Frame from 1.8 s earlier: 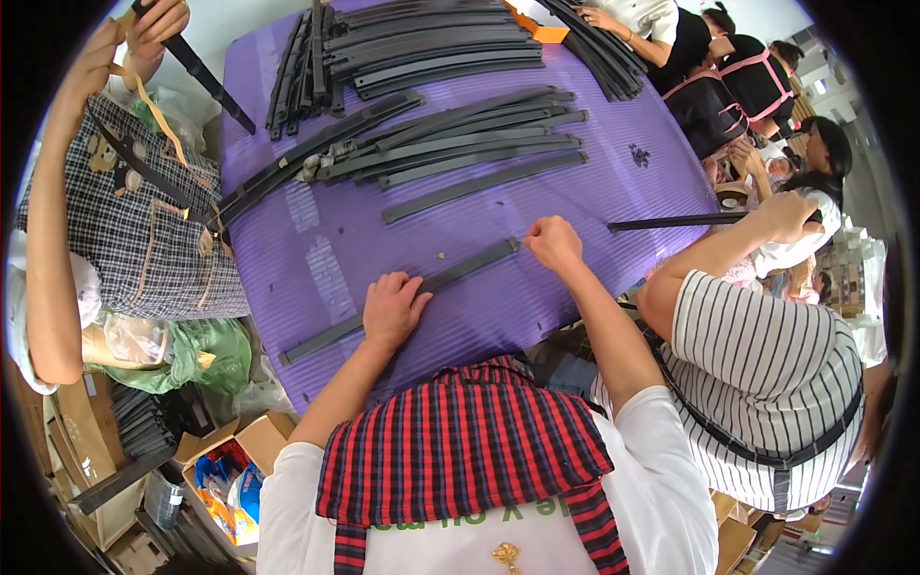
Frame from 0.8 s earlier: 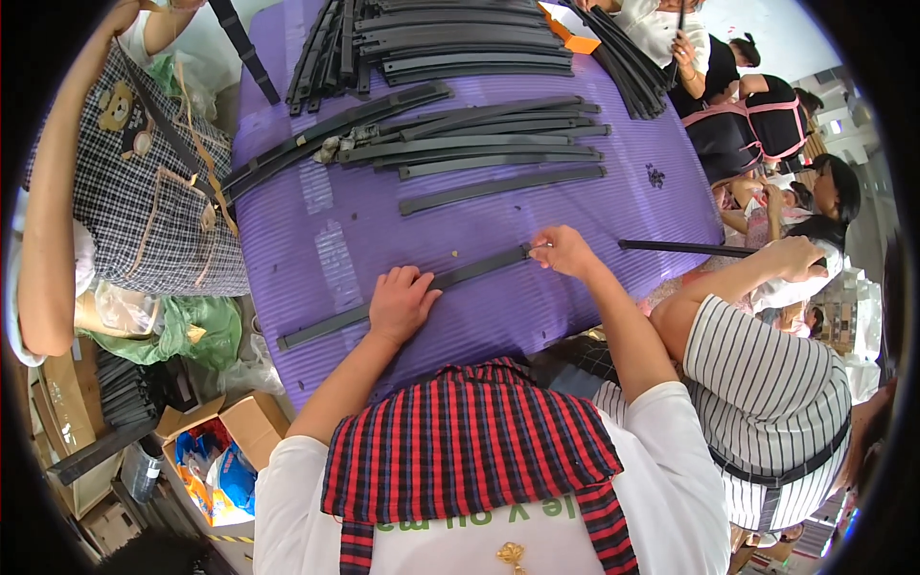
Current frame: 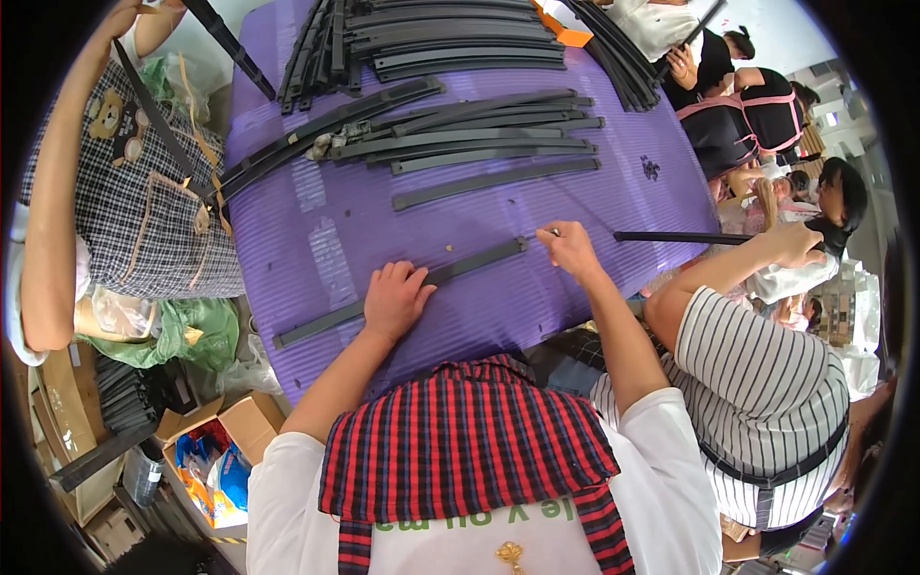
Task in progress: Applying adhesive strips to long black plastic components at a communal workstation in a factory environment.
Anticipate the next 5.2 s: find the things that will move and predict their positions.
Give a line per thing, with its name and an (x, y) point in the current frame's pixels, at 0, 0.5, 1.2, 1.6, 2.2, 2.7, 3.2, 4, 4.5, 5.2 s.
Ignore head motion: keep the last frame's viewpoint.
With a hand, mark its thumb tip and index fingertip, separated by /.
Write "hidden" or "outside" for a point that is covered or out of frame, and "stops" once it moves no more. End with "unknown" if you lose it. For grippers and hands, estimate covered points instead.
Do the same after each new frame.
silver L-shaped hex key: (548, 233) (541, 240) (408, 270) (297, 307) (299, 316) (304, 305) (297, 319) (294, 296) (365, 307) (465, 321)
left hand: (434, 289)/(426, 271) (436, 290)/(429, 272) (409, 295)/(399, 275) (369, 304)/(359, 286) (380, 305)/(373, 281) (375, 303)/(368, 280) (381, 294)/(377, 276) (379, 297)/(374, 277) (371, 302)/(365, 286) (362, 311)/(352, 295)
right hand: (540, 233)/(540, 237) (532, 240)/(541, 244) (387, 281)/(395, 273) (284, 319)/(297, 311) (289, 327)/(302, 317) (296, 322)/(307, 317) (287, 331)/(299, 319) (285, 311)/(299, 304) (355, 290)/(347, 293) (446, 324)/(447, 324)

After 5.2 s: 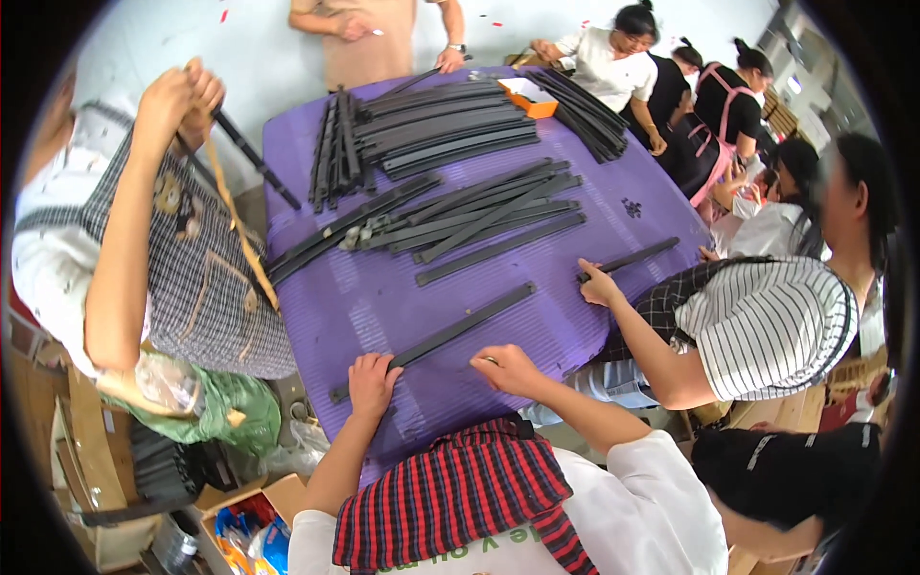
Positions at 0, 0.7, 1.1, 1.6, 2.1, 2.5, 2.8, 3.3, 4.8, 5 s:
long black plastic strip: (438, 339) (526, 222) hidden hidden hidden (530, 235) (530, 235) (530, 235) (512, 224) (512, 223)
silver L-shaped hex key: (489, 361) hidden hidden hidden (518, 376) (519, 369) (511, 334) (512, 318) stops
left hand: (400, 372)/(390, 359) (451, 224)/(445, 204) (446, 241)/(455, 215) (456, 272)/(466, 244) (427, 320)/(429, 308) (425, 331)/(424, 325) (426, 335)/(427, 329) (424, 338)/(425, 330) (444, 261)/(439, 244) (441, 260)/(437, 242)
right hand: (473, 364)/(475, 368) (516, 350)/(510, 352) (531, 350)/(526, 353) (534, 355)/(529, 355) (522, 372)/(525, 374) (507, 373)/(509, 376) (505, 336)/(509, 344) (509, 315)/(513, 330) stops

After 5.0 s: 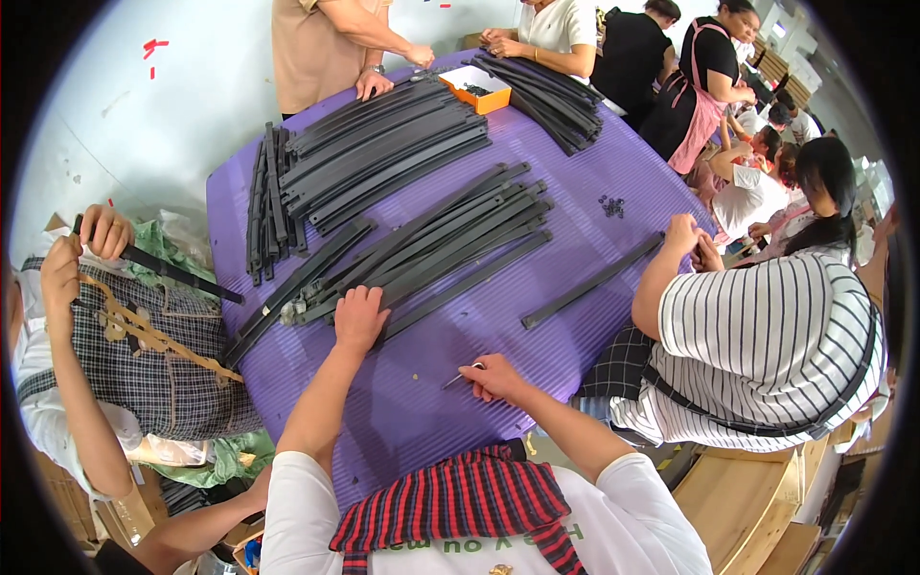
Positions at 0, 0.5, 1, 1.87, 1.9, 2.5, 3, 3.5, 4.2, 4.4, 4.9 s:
silver L-shaped hex key: (467, 369) (468, 358) (452, 376) (454, 407) (467, 406) (497, 433) (493, 398) (519, 400) (529, 391) (532, 387) (539, 391)
left hand: (385, 312)/(377, 294) (395, 362)/(386, 344) (433, 394)/(428, 388) (450, 430)/(445, 426) (451, 428)/(446, 424) (474, 441)/(476, 442) (459, 409)/(461, 402) (493, 409)/(495, 402) (504, 392)/(506, 387) (507, 392)/(512, 385) (512, 389)/(513, 387)
right hand: (461, 370)/(471, 383) (473, 351)/(471, 365) (457, 366)/(457, 381) (472, 406)/(476, 415) (474, 405)/(477, 414) (510, 437)/(508, 444) (506, 400)/(500, 414) (537, 389)/(522, 408) (548, 381)/(531, 398) (550, 378)/(532, 396) (560, 383)/(542, 400)

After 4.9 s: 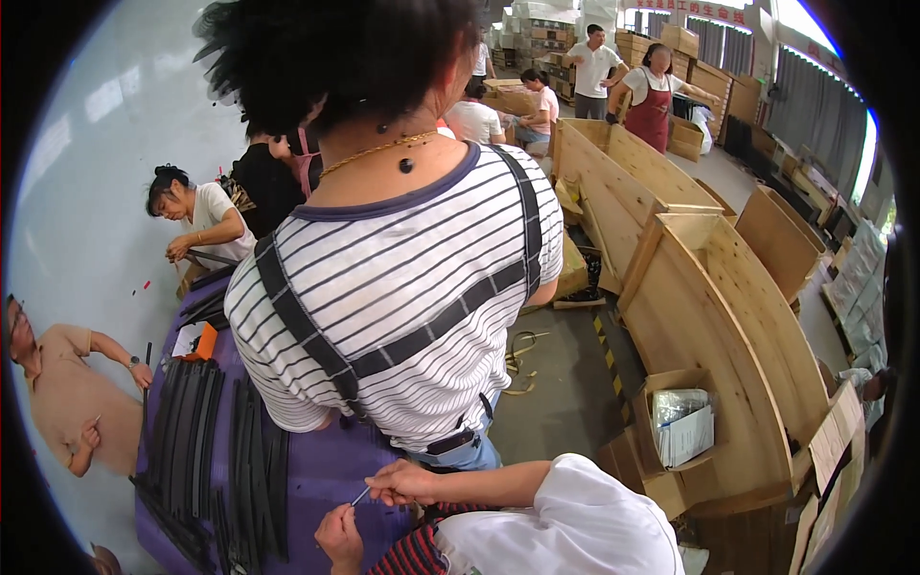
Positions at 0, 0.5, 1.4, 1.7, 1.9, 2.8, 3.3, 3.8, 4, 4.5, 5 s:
silver L-shaped hex key: (364, 494) (373, 500) (371, 502) (370, 526) (369, 534) (359, 530) (360, 548) (351, 538) (330, 514) (321, 512) (375, 533)
left hand: (349, 511)/(348, 509) (354, 507)/(361, 509) (361, 518)/(359, 516) (365, 542)/(371, 545) (364, 550)/(375, 550) (357, 563)/(357, 560) (366, 564)/(370, 562) (356, 556)/(364, 556) (331, 548)/(341, 550) (315, 545)/(317, 545) (357, 561)/(358, 564)
right hand: (366, 478)/(374, 496) (375, 490)/(387, 500) (369, 488)/(386, 506) (367, 519)/(384, 526) (367, 530)/(382, 536) (346, 531)/(357, 536) (363, 548)/(357, 546) (359, 539)/(351, 539) (341, 510)/(340, 514) (357, 523)/(363, 522) (346, 511)/(346, 514)

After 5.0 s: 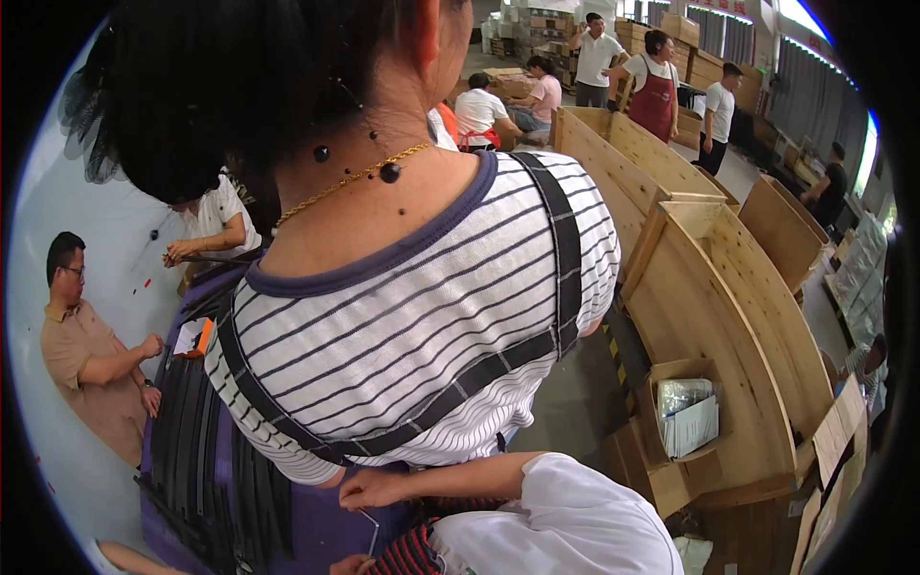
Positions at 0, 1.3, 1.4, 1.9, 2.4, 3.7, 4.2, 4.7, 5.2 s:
silver L-shaped hex key: (375, 526) (352, 535) (364, 532) outside outside outside outside outside outside
left hand: (357, 555)/(359, 558) (356, 553)/(360, 549) (369, 562)/(370, 557) outside outside outside outside outside outside
right hand: (345, 504)/(345, 508) (361, 509)/(362, 518) (354, 512)/(356, 524) (361, 553)/(371, 557) outside (377, 555)/(383, 557) (379, 553)/(389, 555) (345, 538)/(355, 540) (354, 534)/(362, 536)

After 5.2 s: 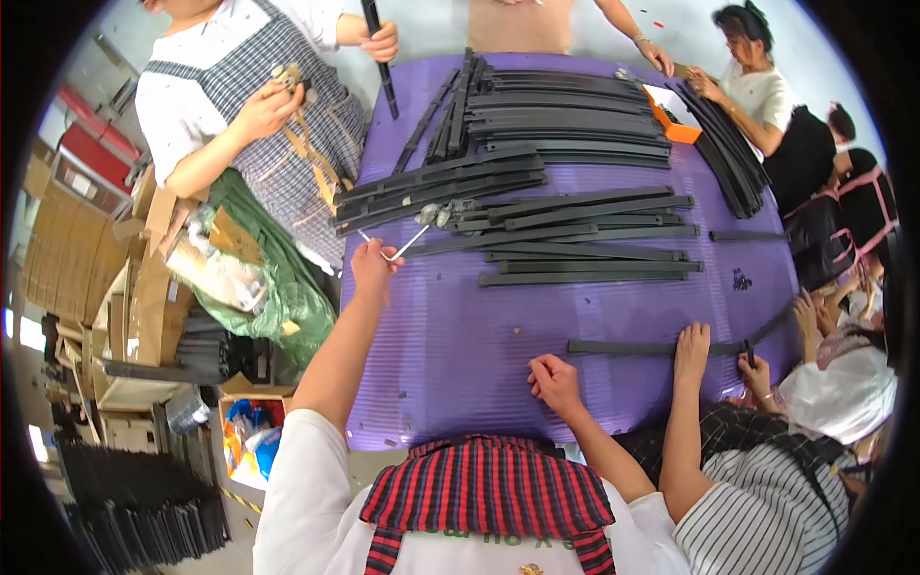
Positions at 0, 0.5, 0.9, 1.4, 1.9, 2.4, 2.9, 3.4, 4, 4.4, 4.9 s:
long black plastic strip: (482, 240) (511, 238) (479, 254) (483, 334) (466, 343) (458, 361) (494, 356) (497, 351) (492, 352) (487, 358) (493, 363)
left hand: (374, 238)/(384, 242) (415, 256)/(413, 241) (433, 274)/(434, 255) (400, 355)/(402, 337) (405, 359)/(405, 342) (403, 371)/(404, 354) (463, 368)/(462, 350) (465, 362)/(463, 344) (467, 361)/(461, 345) (461, 354)/(454, 353) (449, 370)/(449, 365)
right hand: (533, 363)/(530, 369) (536, 360)/(534, 365) (533, 368)/(533, 369) (584, 359)/(586, 355) (590, 351)/(589, 343) (603, 328)/(599, 312) (580, 335)/(584, 311) (581, 333)/(585, 310) (564, 295)/(572, 275) (617, 161)/(616, 158) (678, 136)/(680, 124)

